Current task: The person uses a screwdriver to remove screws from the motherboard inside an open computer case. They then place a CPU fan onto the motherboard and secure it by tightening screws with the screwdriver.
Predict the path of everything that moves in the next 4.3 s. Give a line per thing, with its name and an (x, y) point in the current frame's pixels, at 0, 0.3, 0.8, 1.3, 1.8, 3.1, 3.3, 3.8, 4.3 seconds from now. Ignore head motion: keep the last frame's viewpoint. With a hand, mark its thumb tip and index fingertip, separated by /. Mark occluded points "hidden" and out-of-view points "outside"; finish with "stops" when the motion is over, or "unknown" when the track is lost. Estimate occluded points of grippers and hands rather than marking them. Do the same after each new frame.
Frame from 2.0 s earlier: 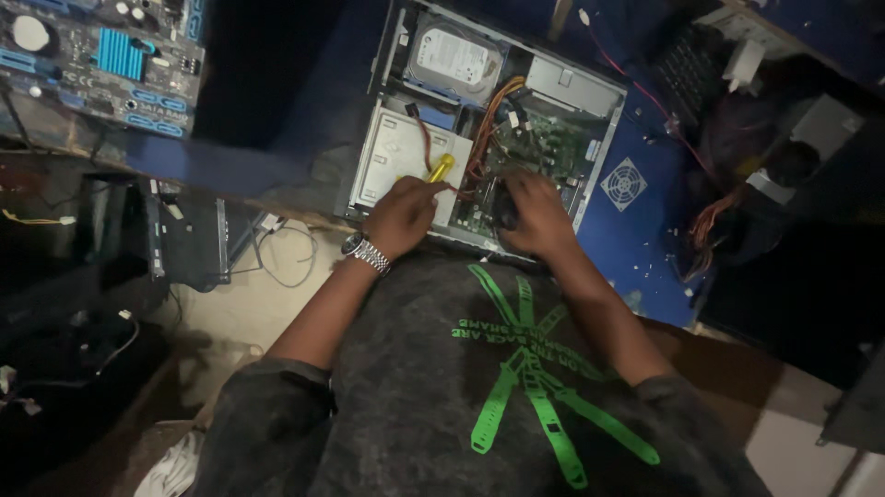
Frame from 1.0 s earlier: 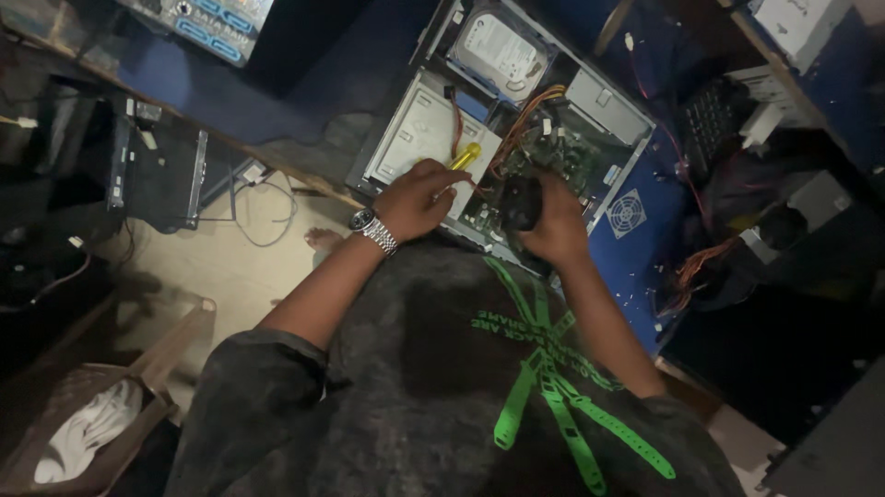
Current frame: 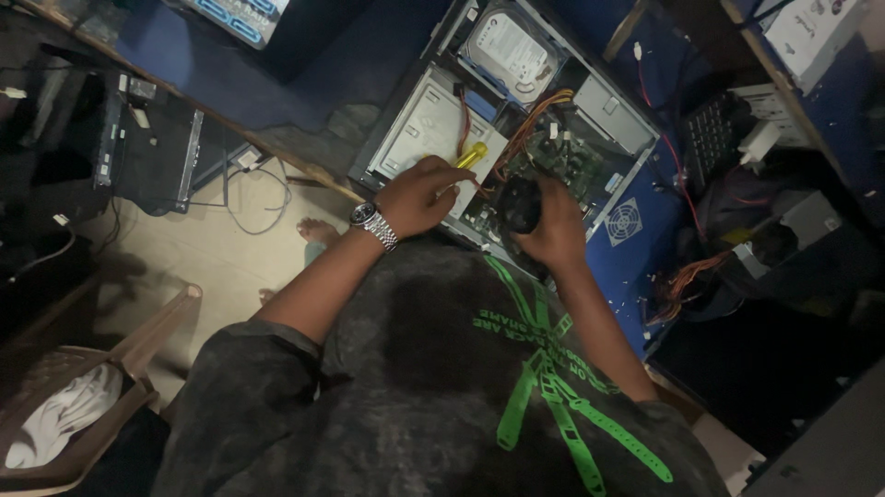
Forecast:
left hand: (453, 193)/(470, 174) (452, 192)/(471, 175) (453, 193)/(470, 176) (452, 190)/(469, 174) (451, 188)/(470, 172) (452, 193)/(470, 176) (453, 196)/(472, 180) (470, 200)/(483, 189) (475, 201)/(485, 189)
right hand: (515, 227)/(536, 176) (514, 224)/(537, 179) (514, 227)/(538, 178) (514, 229)/(540, 177) (516, 223)/(539, 174) (569, 204)/(560, 176) (565, 208)/(565, 186) (568, 215)/(582, 196) (573, 227)/(577, 216)

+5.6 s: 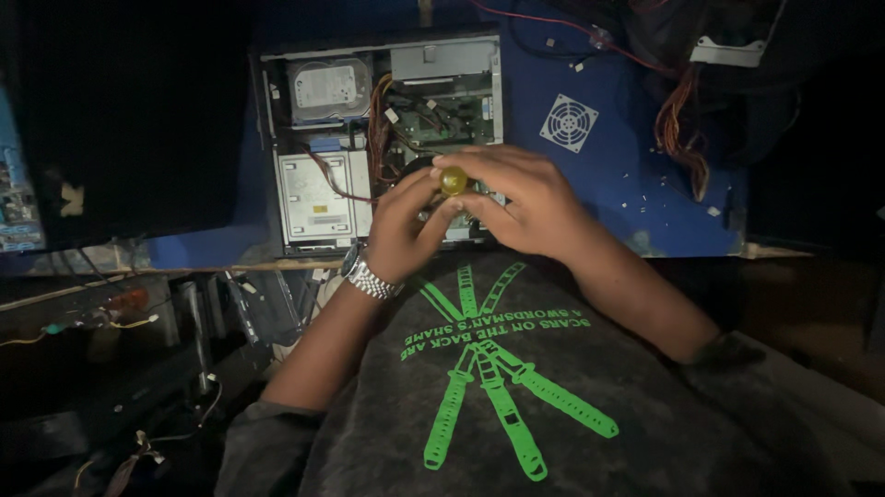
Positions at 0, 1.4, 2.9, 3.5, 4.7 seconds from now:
yellow-handled screwdriver: (452, 181) (432, 205) hidden hidden (308, 111)
left hand: (458, 203)/(455, 176) (443, 217)/(439, 181) (450, 232)/(454, 185) (450, 244)/(448, 215) (301, 134)/(312, 103)
right hand: (459, 200)/(441, 157) (437, 217)/(418, 187) (438, 258)/(434, 220) (442, 274)/(419, 235) (262, 119)/(246, 76)

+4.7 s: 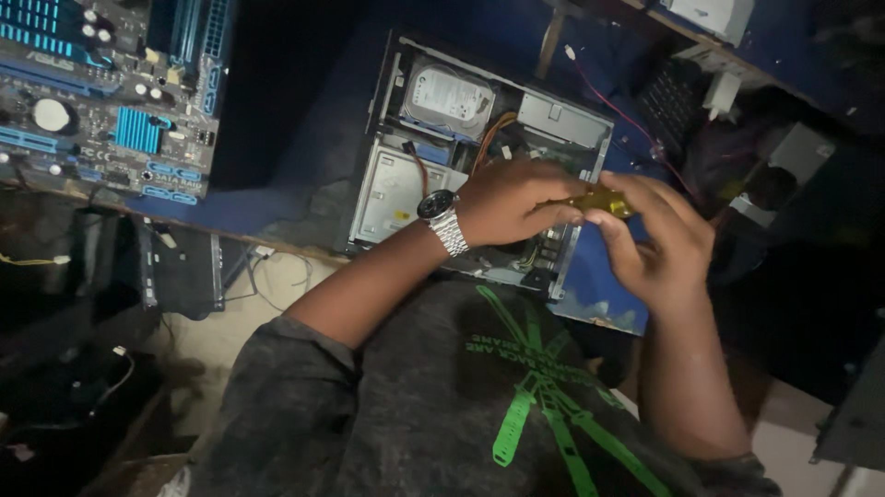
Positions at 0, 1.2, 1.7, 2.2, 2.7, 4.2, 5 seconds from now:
yellow-handled screwdriver: (597, 203) (584, 203) (584, 195) (611, 193) (598, 188) (579, 210) (568, 193)
left hand: (579, 218)/(592, 193) (569, 215)/(587, 194) (576, 210)/(600, 193) (605, 219)/(623, 193) (480, 258)/(479, 255) (508, 245)/(500, 238) (502, 233)/(497, 234)
right hand: (591, 209)/(612, 176) (584, 217)/(598, 196) (579, 218)/(598, 173) (639, 191)/(681, 219) (634, 185)/(682, 194) (600, 233)/(621, 225) (584, 235)/(606, 214)

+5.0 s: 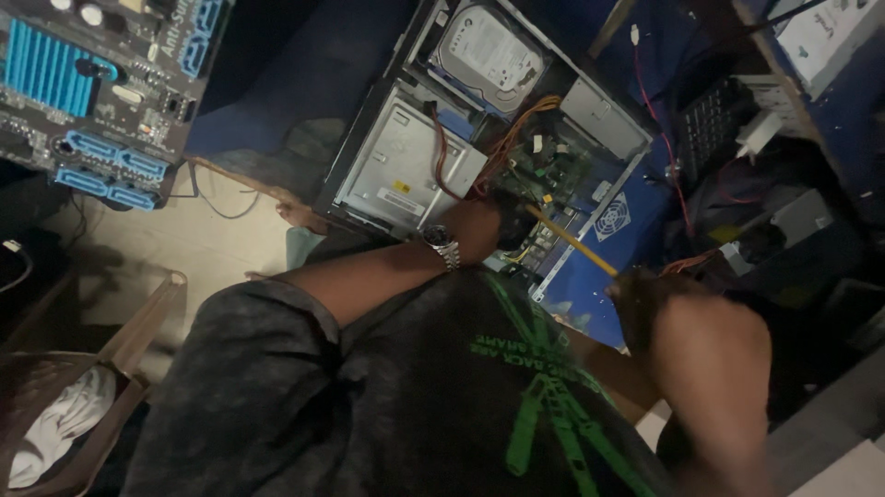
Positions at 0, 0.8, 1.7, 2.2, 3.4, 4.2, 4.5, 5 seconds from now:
yellow-handled screwdriver: (595, 258) (573, 225) (575, 252) (565, 275) (655, 372) (619, 348) (579, 349) (584, 355)
left hand: (492, 232)/(485, 230) (501, 241)/(491, 230) (487, 237)/(483, 231) (491, 244)/(479, 240) (585, 341)/(595, 330) (553, 318)/(570, 313) (517, 297)/(536, 292) (543, 323)/(550, 314)
right hand: (599, 315)/(627, 295) (601, 261)/(613, 259) (609, 274)/(624, 258) (611, 290)/(611, 284) (672, 433)/(733, 421) (644, 409)/(687, 386) (637, 427)/(655, 414) (607, 403)/(635, 392)

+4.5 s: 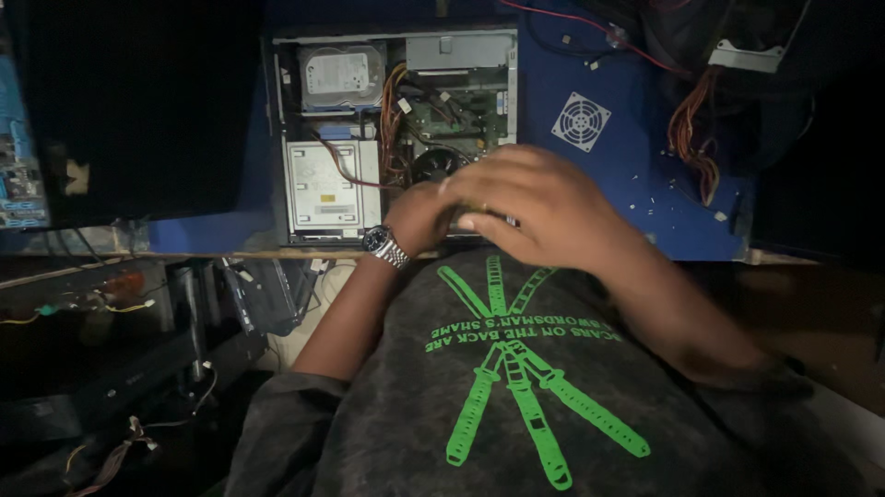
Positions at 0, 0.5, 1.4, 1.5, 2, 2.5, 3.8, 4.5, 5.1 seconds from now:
left hand: (450, 210)/(465, 195) (459, 212)/(456, 199) (454, 212)/(466, 170) (469, 214)/(464, 176) (468, 228)/(466, 186) (467, 221)/(469, 194) (450, 230)/(463, 198) (444, 234)/(440, 207) (441, 234)/(440, 209)
right hand: (462, 220)/(444, 188) (424, 214)/(462, 192) (459, 217)/(448, 174) (441, 198)/(468, 180) (482, 232)/(451, 197) (466, 246)/(455, 203) (468, 251)/(442, 222) (465, 249)/(440, 223) (449, 255)/(424, 231)

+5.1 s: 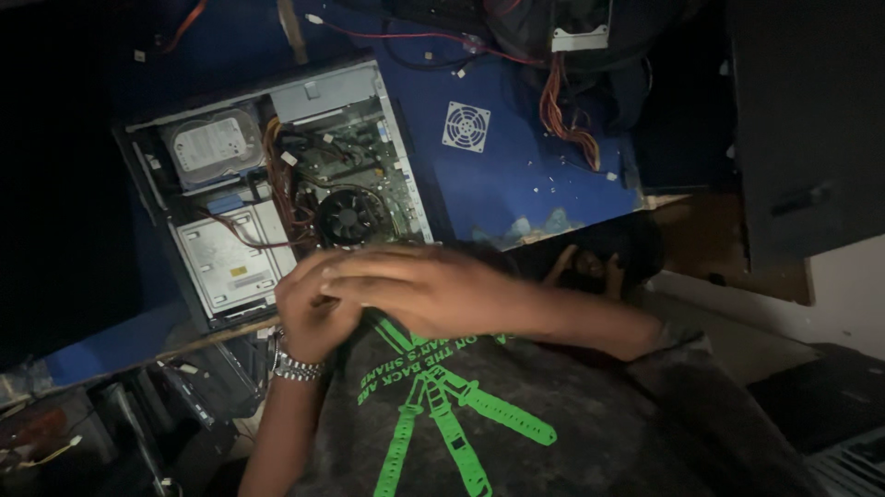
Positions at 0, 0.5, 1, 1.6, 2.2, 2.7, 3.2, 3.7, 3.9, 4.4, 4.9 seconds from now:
yellow-handled screwdriver: hidden (361, 281) (367, 288) (370, 245) (368, 244) (357, 194) (361, 187) (360, 188) (359, 187) (357, 182) (341, 186)
left hand: (361, 278)/(351, 255) (371, 271)/(355, 248) (381, 283)/(375, 253) (371, 257)/(364, 226) (378, 252)/(368, 224) (365, 204)/(356, 183) (373, 202)/(364, 186) (367, 201)/(360, 183) (366, 199)/(361, 179) (362, 196)/(359, 181) (354, 203)/(342, 173)
right hand: (368, 302)/(333, 289) (353, 304)/(348, 271) (356, 307)/(353, 276) (359, 272)/(348, 236) (362, 261)/(331, 233) (357, 210)/(326, 178) (359, 203)/(330, 165) (359, 207)/(329, 169) (359, 204)/(329, 167) (357, 204)/(331, 165) (339, 207)/(321, 177)

